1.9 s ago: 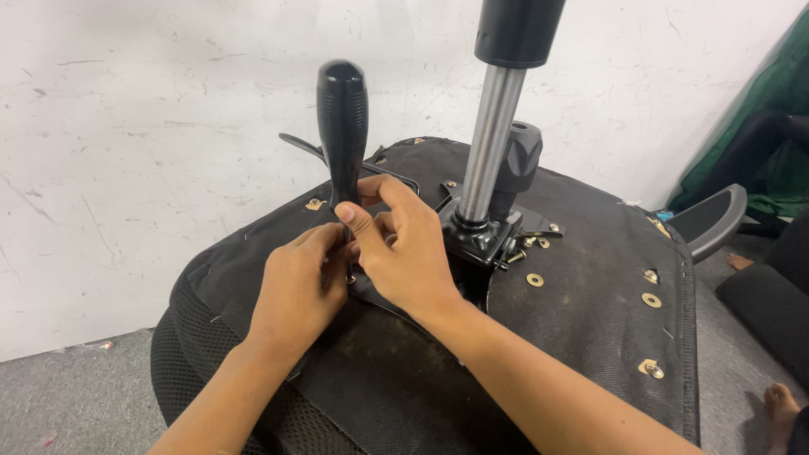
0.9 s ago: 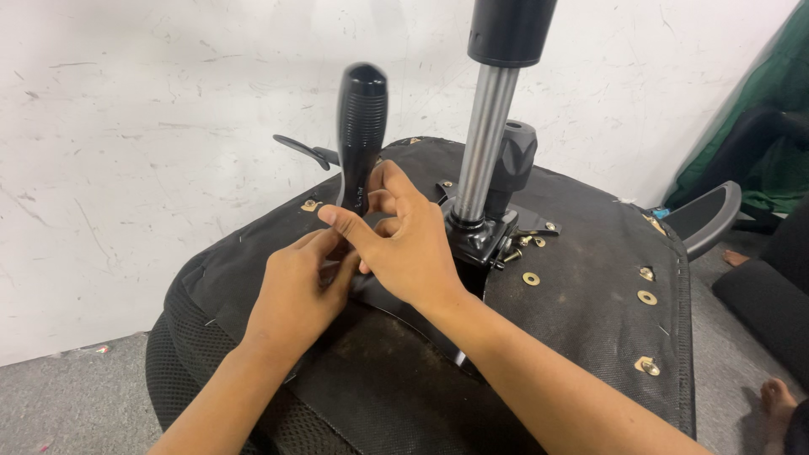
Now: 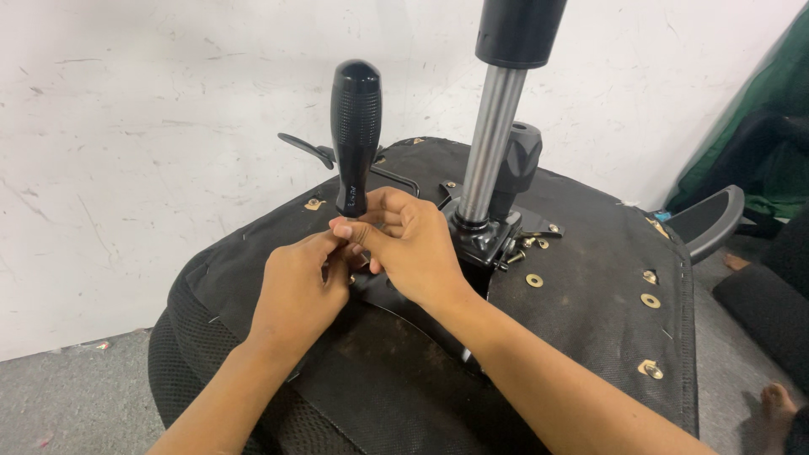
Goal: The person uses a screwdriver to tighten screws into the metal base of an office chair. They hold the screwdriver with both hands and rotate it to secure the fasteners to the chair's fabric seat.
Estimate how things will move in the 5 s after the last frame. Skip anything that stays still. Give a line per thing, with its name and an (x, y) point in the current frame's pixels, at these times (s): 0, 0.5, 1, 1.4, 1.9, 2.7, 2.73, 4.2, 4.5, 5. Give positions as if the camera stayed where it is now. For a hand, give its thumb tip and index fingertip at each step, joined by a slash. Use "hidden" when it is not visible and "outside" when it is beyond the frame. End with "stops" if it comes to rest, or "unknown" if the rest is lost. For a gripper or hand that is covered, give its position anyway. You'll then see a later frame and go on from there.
left hand: (343, 252)/(350, 250) (337, 257)/(340, 255) (354, 249)/(358, 248) (361, 250)/(352, 240) (356, 249)/(355, 238) (354, 255)/(349, 246) (355, 253)/(352, 242) (354, 253)/(351, 254) (357, 238)/(358, 248) (349, 246)/(357, 251)
right hand: (340, 225)/(347, 219) (351, 194)/(342, 157) (338, 213)/(342, 193) (326, 209)/(362, 179) (347, 190)/(327, 174) (327, 208)/(359, 189) (328, 210)/(358, 189) (340, 200)/(347, 175) (328, 199)/(318, 142) (341, 196)/(326, 187)

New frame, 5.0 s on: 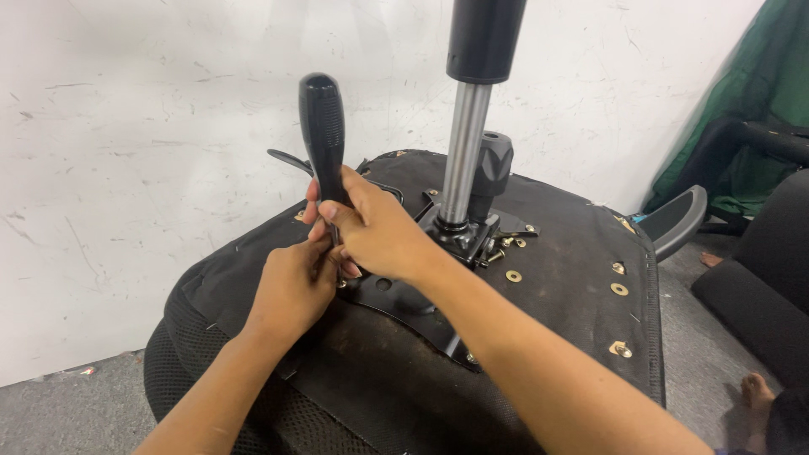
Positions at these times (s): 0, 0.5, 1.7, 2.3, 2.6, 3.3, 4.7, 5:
black-handled screwdriver: (330, 177) (324, 176) (313, 173) (332, 176) (336, 177) (348, 176) (376, 177) (511, 161)
left hand: (336, 252)/(344, 257) (340, 263)/(340, 260) (336, 248)/(347, 261) (346, 249)/(356, 267) (337, 261)/(340, 269) (347, 267)/(346, 262) (343, 268)/(339, 246) (401, 283)/(391, 281)
right hand: (326, 204)/(312, 197) (315, 210)/(321, 189) (299, 188)/(299, 190) (325, 206)/(320, 207) (329, 205)/(322, 190) (321, 191)/(354, 184) (351, 203)/(359, 197) (491, 166)/(478, 174)

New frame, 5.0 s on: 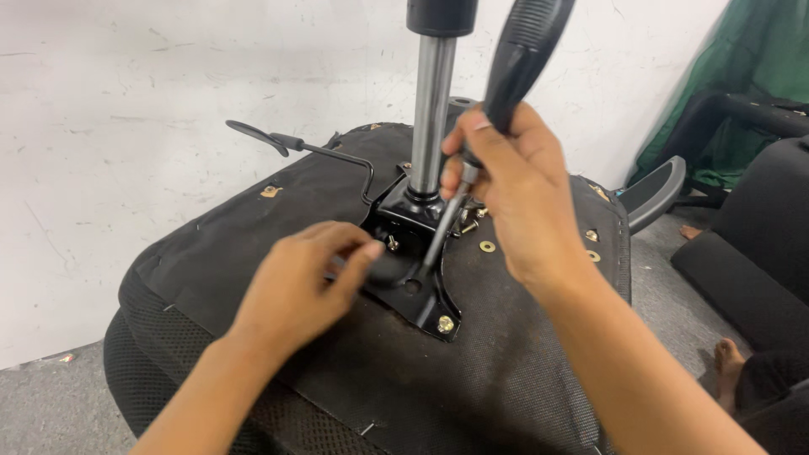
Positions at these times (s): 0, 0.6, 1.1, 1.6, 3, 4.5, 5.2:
black-handled screwdriver: (499, 107) (533, 150) (534, 154) (552, 166) (566, 171) stops
brass screw: (445, 325) (466, 329) (471, 331) (469, 329) (469, 325) (474, 326) (474, 329)
left hand: (380, 247)/(372, 245) (465, 339)/(452, 325) (471, 342)/(446, 329) (484, 335)/(459, 317) (488, 338)/(438, 347) (472, 337)/(453, 321) (481, 344)/(461, 317)
right hand: (476, 113)/(463, 125) (507, 148)/(501, 175) (505, 150)/(504, 193) (524, 161)/(525, 199) (536, 171)/(533, 206) (543, 169)/(538, 204) (542, 168)/(537, 203)

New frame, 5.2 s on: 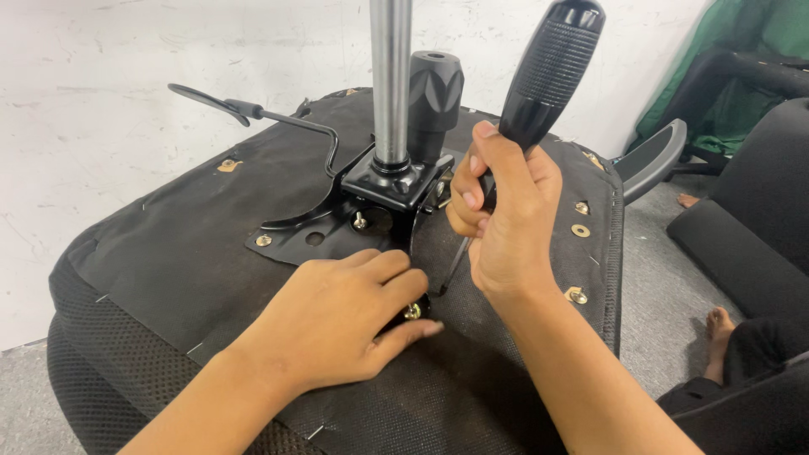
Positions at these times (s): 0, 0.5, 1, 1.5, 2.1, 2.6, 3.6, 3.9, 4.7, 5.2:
left hand: (430, 326)/(410, 299) (434, 295)/(393, 308) (426, 325)/(409, 302) (432, 293)/(396, 305) (434, 325)/(419, 302) (436, 296)/(405, 302) (425, 324)/(419, 308) (432, 312)/(406, 304) (427, 318)/(421, 306) (440, 297)/(398, 307)

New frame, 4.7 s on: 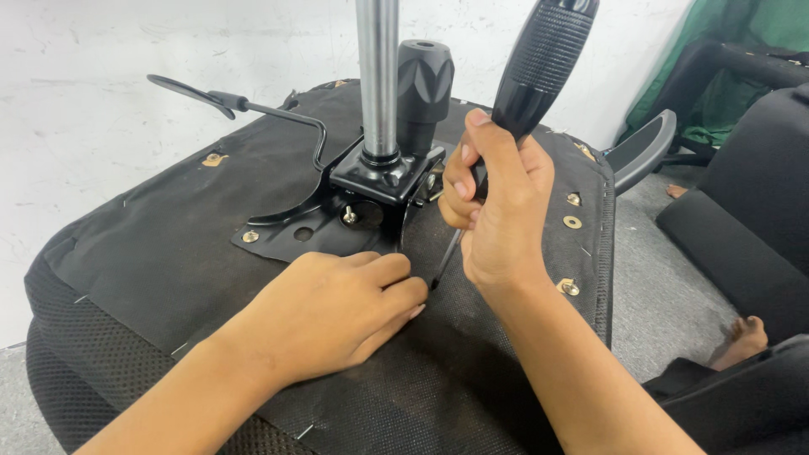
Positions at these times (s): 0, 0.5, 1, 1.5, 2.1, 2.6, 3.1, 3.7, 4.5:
left hand: (417, 314)/(411, 301) (431, 293)/(387, 303) (415, 318)/(398, 296) (413, 311)/(388, 302) (422, 313)/(405, 297) (408, 313)/(405, 298) (414, 310)/(411, 298) (408, 316)/(403, 303) (399, 316)/(417, 298)

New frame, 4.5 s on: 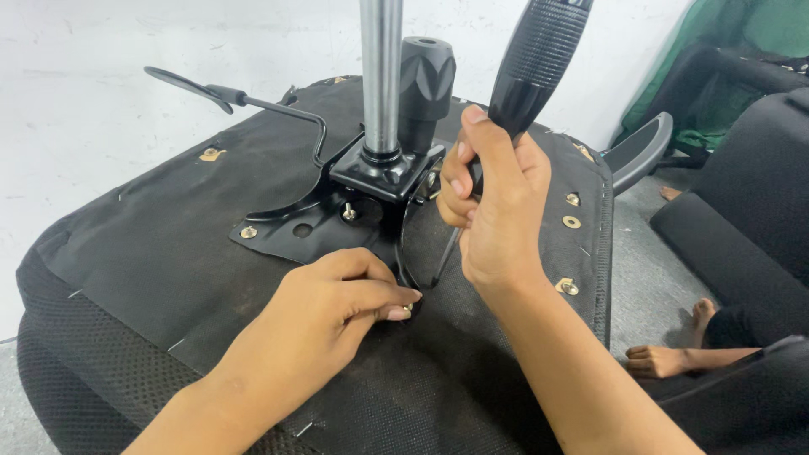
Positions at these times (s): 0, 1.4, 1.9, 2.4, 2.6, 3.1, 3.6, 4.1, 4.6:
black-handled screwdriver: (508, 120) (510, 116) (507, 116) (511, 88) (497, 101) (483, 117) (452, 123) (440, 132) (479, 141)
left hand: (398, 312)/(416, 295) (402, 305)/(411, 295) (414, 313)/(391, 291) (412, 304)/(394, 297) (408, 309)/(395, 299) (411, 310)/(403, 295) (424, 320)/(411, 277) (424, 282)/(409, 269) (413, 277)/(423, 265)
right hand: (477, 117)/(472, 156) (479, 111)/(473, 153) (474, 113)/(471, 153) (485, 77)/(475, 130) (472, 89)/(465, 151) (456, 117)/(448, 160) (455, 154)/(413, 154) (414, 198)/(401, 148) (428, 239)/(414, 235)

